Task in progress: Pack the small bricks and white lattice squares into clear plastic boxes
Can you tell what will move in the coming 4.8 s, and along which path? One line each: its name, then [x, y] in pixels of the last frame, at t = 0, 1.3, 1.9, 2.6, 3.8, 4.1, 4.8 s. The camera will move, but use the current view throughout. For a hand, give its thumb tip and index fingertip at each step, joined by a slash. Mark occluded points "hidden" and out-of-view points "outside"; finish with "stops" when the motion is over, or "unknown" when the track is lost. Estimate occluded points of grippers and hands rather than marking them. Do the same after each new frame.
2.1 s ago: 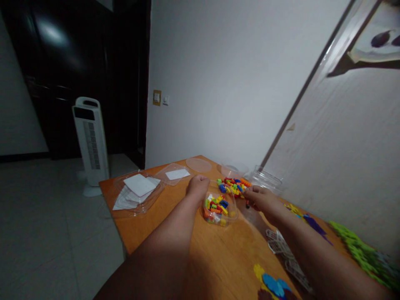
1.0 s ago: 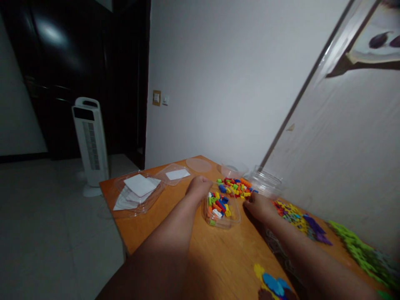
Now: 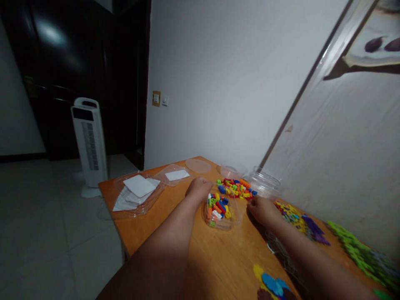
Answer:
clear plastic box of bricks: [223, 210] [220, 209] [222, 209] [222, 210] [220, 202] stops
right hand: [249, 204]/[252, 209] [257, 204]/[259, 207] [247, 191]/[246, 198] [250, 205]/[253, 210] [252, 206]/[251, 204] [253, 201]/[252, 201] [246, 192]/[248, 197]

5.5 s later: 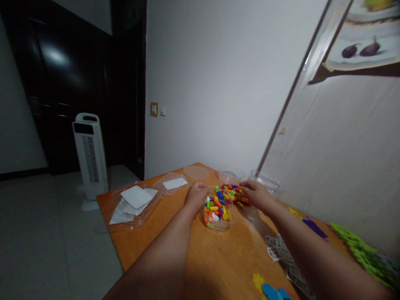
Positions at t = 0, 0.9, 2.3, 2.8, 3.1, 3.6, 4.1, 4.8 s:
right hand: [242, 189]/[239, 189] [236, 210]/[232, 198] unknown

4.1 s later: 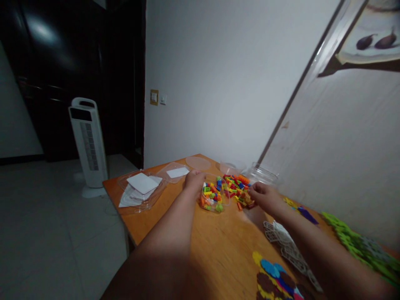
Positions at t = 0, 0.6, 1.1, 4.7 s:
right hand: [246, 190]/[250, 195] [237, 185]/[240, 195] [231, 198]/[231, 197] [236, 197]/[232, 188]

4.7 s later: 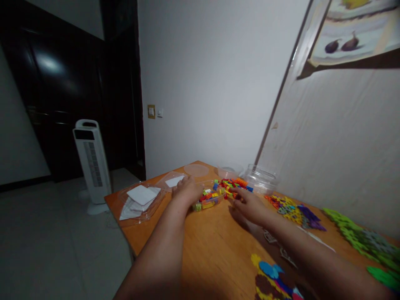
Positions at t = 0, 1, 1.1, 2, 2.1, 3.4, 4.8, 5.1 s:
clear plastic box of bricks: [207, 198] [216, 200] [218, 200] [221, 205] [220, 206] [216, 220] [218, 222] [220, 222]
left hand: [203, 188]/[194, 180] [209, 193]/[208, 186] [218, 199]/[215, 189] [216, 213]/[215, 209] [215, 199]/[214, 196] [206, 192]/[210, 192] [209, 192]/[211, 195] [211, 192]/[214, 194]

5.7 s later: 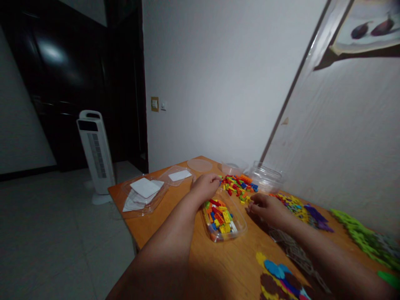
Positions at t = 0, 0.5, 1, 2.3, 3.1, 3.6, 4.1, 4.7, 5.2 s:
left hand: [218, 181]/[221, 184] [213, 162]/[221, 174] [206, 159]/[221, 171] stops
right hand: [250, 206]/[250, 207] [250, 194]/[247, 193] [243, 199]/[246, 200] [237, 193]/[237, 197] [238, 191]/[234, 190] [245, 202]/[249, 203] [241, 187]/[242, 193] [244, 200]/[248, 202] [246, 188]/[250, 192]

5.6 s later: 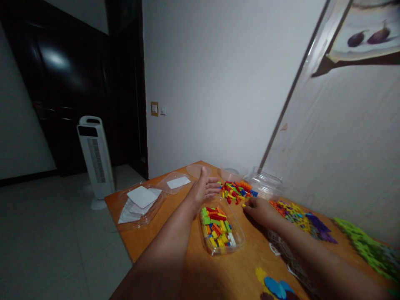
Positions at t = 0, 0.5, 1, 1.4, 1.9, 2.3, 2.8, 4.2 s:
clear plastic box of bricks: [221, 230] [221, 230] [221, 230] [221, 230] [221, 230] [221, 230] [221, 230] [198, 221]
pile of small colorful bricks: [238, 192] [238, 192] [238, 192] [229, 192] [230, 193] [231, 200] [232, 202] [238, 224]
left hand: [202, 169]/[219, 181] [204, 168]/[220, 182] [205, 169]/[219, 181] [211, 171]/[215, 181] [214, 174]/[214, 183] [213, 176]/[212, 185] [213, 180]/[212, 188] [190, 191]/[191, 193]
right hand: [244, 208]/[249, 211] [255, 183]/[252, 187] [247, 186]/[246, 191] [233, 183]/[234, 182] [228, 194]/[228, 196] [237, 186]/[239, 189] [230, 183]/[231, 187] [217, 203]/[212, 201]

